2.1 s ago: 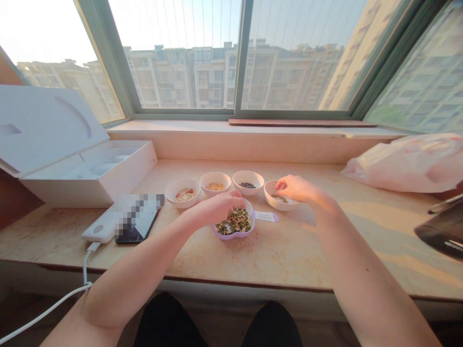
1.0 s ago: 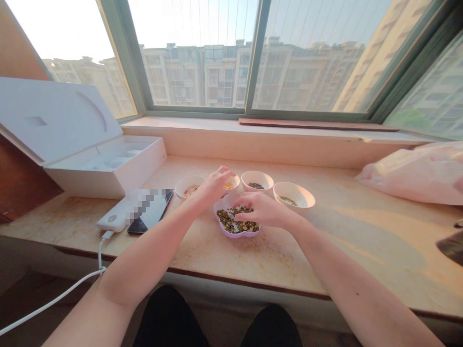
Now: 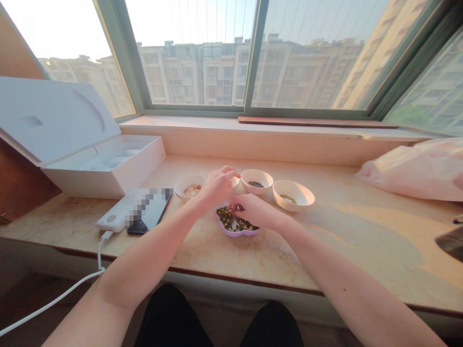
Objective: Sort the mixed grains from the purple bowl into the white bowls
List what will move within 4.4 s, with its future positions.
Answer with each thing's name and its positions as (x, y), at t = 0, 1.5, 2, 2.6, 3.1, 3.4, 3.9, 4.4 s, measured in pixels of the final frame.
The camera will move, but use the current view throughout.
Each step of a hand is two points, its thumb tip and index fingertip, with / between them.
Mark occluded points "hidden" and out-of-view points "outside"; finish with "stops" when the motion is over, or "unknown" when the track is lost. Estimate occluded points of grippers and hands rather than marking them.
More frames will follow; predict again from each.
small green bean: hidden hidden hidden hidden (246, 191) (246, 191) (276, 181) hidden
left hand: (228, 183)/(241, 180) (234, 217)/(239, 222) (233, 212)/(239, 221) (238, 200)/(256, 202) (245, 193)/(260, 187) (247, 192)/(259, 188) unknown
right hand: (237, 213)/(229, 215) (285, 188)/(280, 187) (285, 194)/(281, 193) (276, 181)/(273, 184) (243, 196)/(248, 204) (244, 196)/(249, 200) (279, 184)/(276, 186) (288, 195)/(286, 197)

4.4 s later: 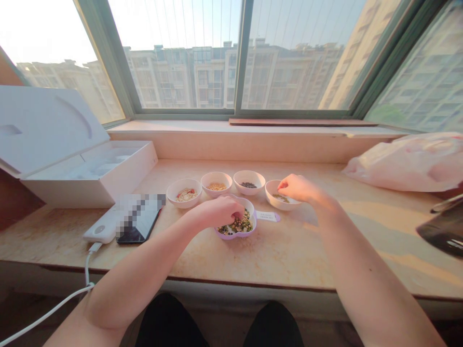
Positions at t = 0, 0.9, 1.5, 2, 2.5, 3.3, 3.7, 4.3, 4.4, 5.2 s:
left hand: (230, 216)/(231, 226) (214, 183)/(218, 187) (216, 185)/(222, 187) (221, 183)/(228, 183) (237, 191)/(242, 188) (218, 184)/(218, 191) (222, 185)/(224, 190) (232, 180)/(236, 181) (233, 181)/(238, 181) (222, 183)/(224, 189)
right hand: (280, 194)/(279, 196) (240, 218)/(234, 220) unknown

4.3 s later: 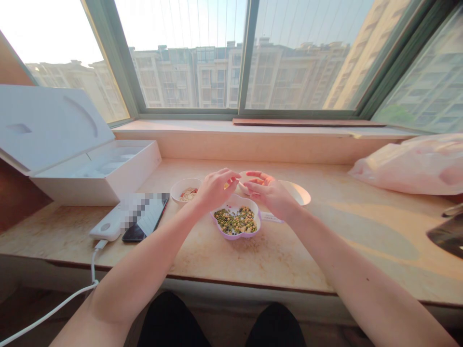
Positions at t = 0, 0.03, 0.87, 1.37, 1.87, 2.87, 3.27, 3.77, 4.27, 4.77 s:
left hand: (236, 180)/(240, 181) (238, 182)/(242, 181) (226, 183)/(228, 189) (225, 185)/(229, 186) (227, 185)/(231, 187) (242, 186)/(243, 188) (224, 179)/(227, 181) (225, 184)/(231, 184) (227, 185)/(234, 186) (228, 185)/(235, 185)
right hand: (244, 183)/(245, 176) (245, 182)/(245, 176) (243, 209)/(233, 212) unknown

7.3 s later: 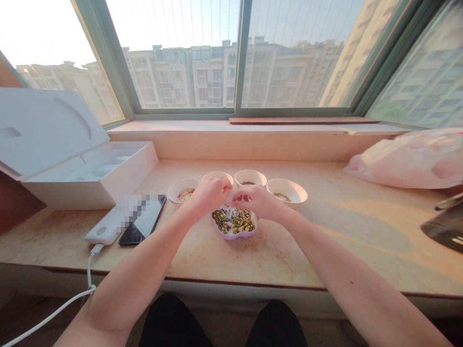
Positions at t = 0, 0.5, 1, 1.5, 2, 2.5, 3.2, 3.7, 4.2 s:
left hand: (226, 190)/(230, 200) (244, 193)/(246, 194) (216, 184)/(219, 191) (222, 184)/(224, 189) (223, 184)/(227, 187) (225, 184)/(229, 185) (237, 227)/(237, 225) (233, 220)/(233, 227) (237, 208)/(235, 215)
right hand: (233, 205)/(233, 208) (235, 196)/(236, 197) (237, 230)/(234, 226) (238, 223)/(235, 227) (230, 212)/(232, 216) (235, 220)/(235, 224) (264, 181)/(262, 185) (286, 194)/(282, 195) (278, 189)/(278, 190)

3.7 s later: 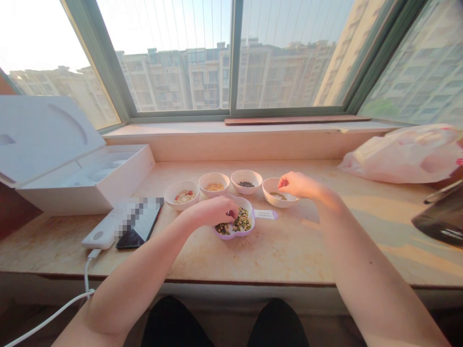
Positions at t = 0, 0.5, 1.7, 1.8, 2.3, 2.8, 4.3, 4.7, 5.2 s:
small black bean: hidden hidden hidden hidden hidden (221, 213) (245, 181) (244, 181) hidden
left hand: (230, 220)/(231, 227) (234, 208)/(233, 215) (215, 187)/(218, 192) (216, 187)/(218, 192) (215, 187)/(219, 190) (217, 187)/(221, 190) (227, 217)/(236, 218) (221, 211)/(241, 215) (227, 198)/(238, 197)
right hand: (282, 193)/(279, 194) (274, 188)/(274, 189) (217, 224)/(214, 226) (219, 223)/(215, 227) (226, 219)/(220, 224) (227, 214)/(219, 220) (247, 181)/(245, 180) stops

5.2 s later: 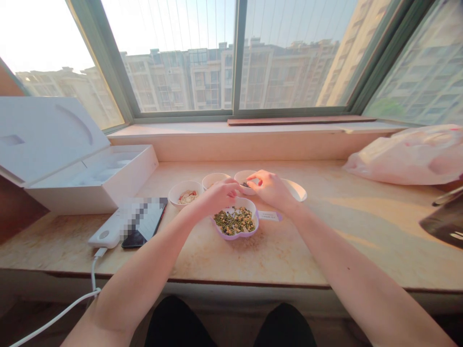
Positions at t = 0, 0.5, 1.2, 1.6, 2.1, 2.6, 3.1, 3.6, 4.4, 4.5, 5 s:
small green bean: hidden hidden hidden hidden (224, 215) (227, 205) (275, 178) (280, 189) hidden hidden hidden
left hand: (231, 199)/(242, 197) (217, 187)/(227, 181) (217, 186)/(226, 183) (218, 185)/(227, 182) (218, 185)/(227, 181) (219, 184)/(228, 181) (219, 216)/(228, 220) unknown
right hand: (250, 183)/(247, 183) (229, 235)/(222, 221) (221, 224)/(220, 225) (226, 219)/(222, 224) (231, 215)/(222, 220) (235, 206)/(227, 209) (277, 180)/(274, 184) (285, 195)/(279, 195) (278, 192)/(277, 192) (277, 190)/(276, 191) (247, 194)/(249, 203)

